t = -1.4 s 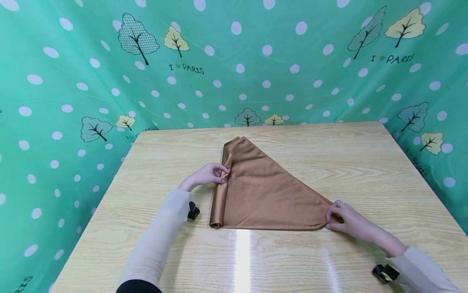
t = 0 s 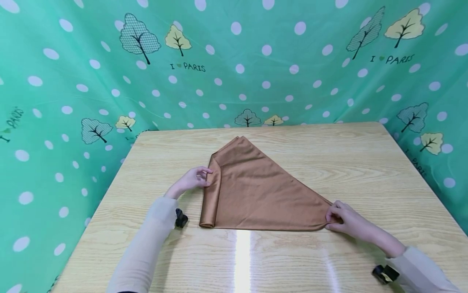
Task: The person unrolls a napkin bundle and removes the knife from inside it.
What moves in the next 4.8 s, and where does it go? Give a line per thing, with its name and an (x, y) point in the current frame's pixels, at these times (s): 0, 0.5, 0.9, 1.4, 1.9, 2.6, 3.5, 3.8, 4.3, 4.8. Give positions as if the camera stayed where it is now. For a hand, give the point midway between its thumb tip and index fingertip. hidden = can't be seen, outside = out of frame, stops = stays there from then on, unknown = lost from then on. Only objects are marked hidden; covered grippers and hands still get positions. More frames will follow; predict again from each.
left hand: (207, 180) (208, 179) (216, 185) (216, 187) (213, 188) (209, 188) (196, 183) (193, 183) (191, 185) (189, 181)

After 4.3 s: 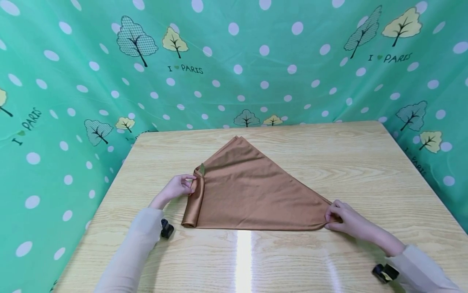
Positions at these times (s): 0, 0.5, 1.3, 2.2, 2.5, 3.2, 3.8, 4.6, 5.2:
black-handled knife: (202, 169) (201, 169) (201, 170) (200, 169) (200, 170) (203, 170) (197, 168) (185, 174) (185, 175)
left hand: (190, 186) (188, 183) (201, 195) (197, 196) (196, 196) (193, 195) (187, 190) (178, 190) (174, 190)

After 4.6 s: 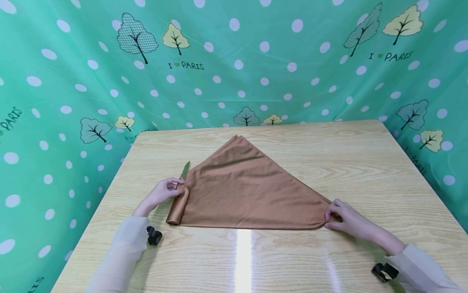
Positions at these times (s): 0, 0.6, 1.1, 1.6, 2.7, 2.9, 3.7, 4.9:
black-handled knife: (185, 173) (185, 173) (185, 173) (185, 173) (187, 178) (187, 178) (181, 183) (179, 184)
left hand: (178, 189) (174, 189) (177, 196) (181, 202) (178, 201) (176, 201) (161, 196) (164, 198)

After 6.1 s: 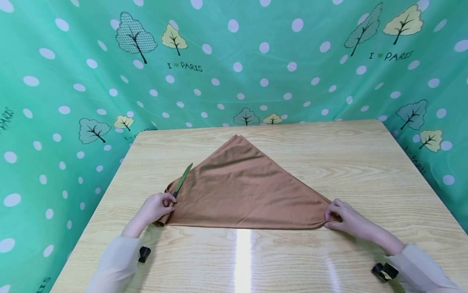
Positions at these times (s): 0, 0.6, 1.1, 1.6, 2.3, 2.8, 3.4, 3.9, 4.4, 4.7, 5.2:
black-handled knife: (179, 186) (176, 184) (167, 185) (161, 187) stops
left hand: (170, 206) (162, 202) (148, 196) (144, 198) (142, 199) (140, 211) (141, 217) (128, 210) (118, 208) (118, 202) (138, 197)

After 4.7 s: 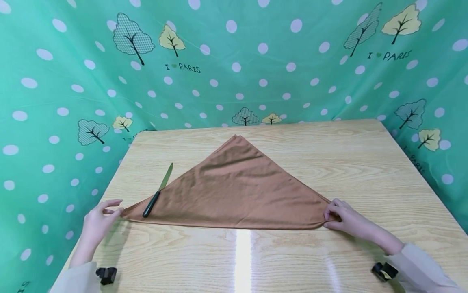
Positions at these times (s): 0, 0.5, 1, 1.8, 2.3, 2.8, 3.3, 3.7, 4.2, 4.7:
black-handled knife: (159, 190) (159, 190) (159, 191) (159, 190) (158, 191) (173, 180) (201, 168) (225, 160) (249, 156) (268, 154)
left hand: (116, 206) (137, 199) (149, 201) (150, 202) (149, 202) (165, 192) (195, 178) (220, 170) (246, 166) (267, 164)

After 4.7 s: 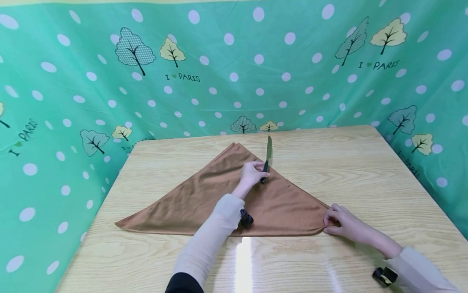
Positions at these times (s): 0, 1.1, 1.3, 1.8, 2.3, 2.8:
black-handled knife: (267, 160) (289, 158) (291, 157) (293, 159) stops
left hand: (266, 169) (291, 164) (294, 165) (295, 167) stops

